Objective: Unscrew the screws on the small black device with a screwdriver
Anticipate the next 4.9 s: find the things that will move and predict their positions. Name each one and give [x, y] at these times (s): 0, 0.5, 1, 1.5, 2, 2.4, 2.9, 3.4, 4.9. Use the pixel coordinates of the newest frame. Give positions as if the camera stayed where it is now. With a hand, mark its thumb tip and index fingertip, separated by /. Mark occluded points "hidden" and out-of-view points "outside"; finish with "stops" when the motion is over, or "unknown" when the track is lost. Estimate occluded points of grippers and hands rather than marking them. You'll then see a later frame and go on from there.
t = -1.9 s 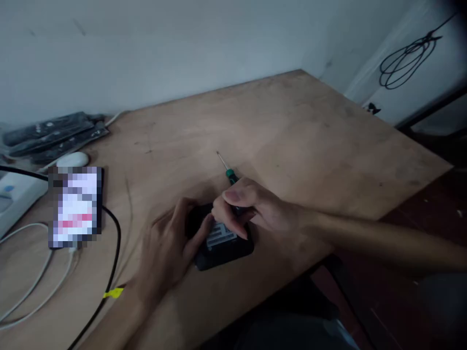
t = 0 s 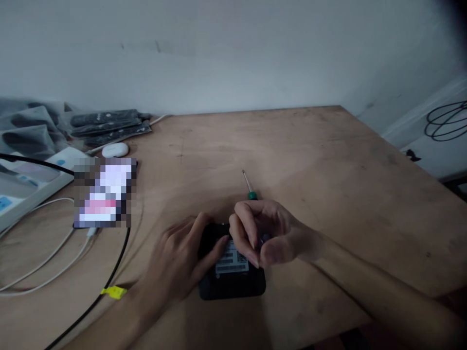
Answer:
small black device with white label: [231, 262] [232, 261] [231, 259] [231, 259] [238, 265] [245, 267] [245, 273] [245, 273] [239, 268]
purple-handled screwdriver: [261, 239] [257, 234] [258, 231] [259, 228] [257, 221] [250, 228] [268, 207] [271, 210] [265, 219]
left hand: [224, 239]/[216, 231] [225, 239]/[216, 230] [226, 239]/[215, 230] [225, 240]/[214, 230] [228, 243]/[206, 248] [232, 253]/[212, 263] [237, 255]/[234, 229] [231, 254]/[247, 232] [226, 242]/[225, 235]
right hand: [259, 266]/[260, 239] [257, 245]/[259, 238] [257, 227]/[260, 248] [254, 210]/[252, 253] [260, 194]/[249, 234] [252, 234]/[250, 226] [280, 181]/[265, 211] [275, 182]/[275, 224] [269, 189]/[256, 243]

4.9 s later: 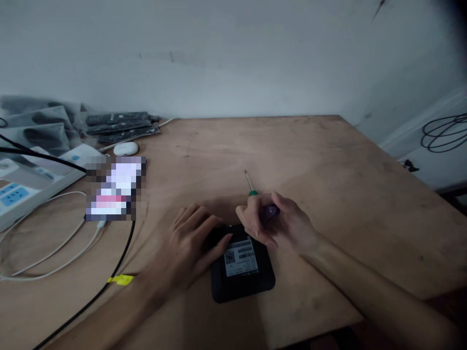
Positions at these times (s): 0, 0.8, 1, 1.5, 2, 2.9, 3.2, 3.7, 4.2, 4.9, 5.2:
right hand: [272, 187]/[258, 235] [274, 184]/[265, 241] [268, 202]/[265, 235] [271, 201]/[252, 220] [270, 209]/[264, 230] [267, 211]/[261, 227] [265, 221]/[257, 218] [268, 201]/[262, 230] [272, 189]/[257, 229] [264, 214]/[256, 219] [264, 195]/[257, 238]

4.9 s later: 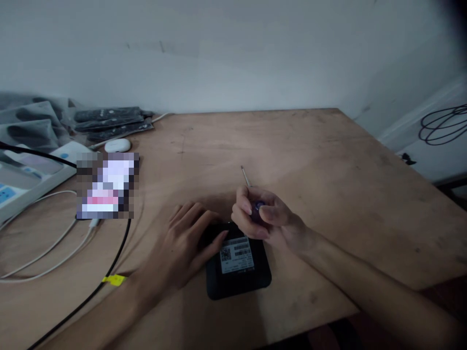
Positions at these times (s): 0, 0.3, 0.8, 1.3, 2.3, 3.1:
right hand: [258, 210]/[250, 215] [259, 190]/[251, 234] [257, 202]/[252, 227] [259, 203]/[251, 224] [261, 199]/[254, 225] [254, 204]/[248, 229]

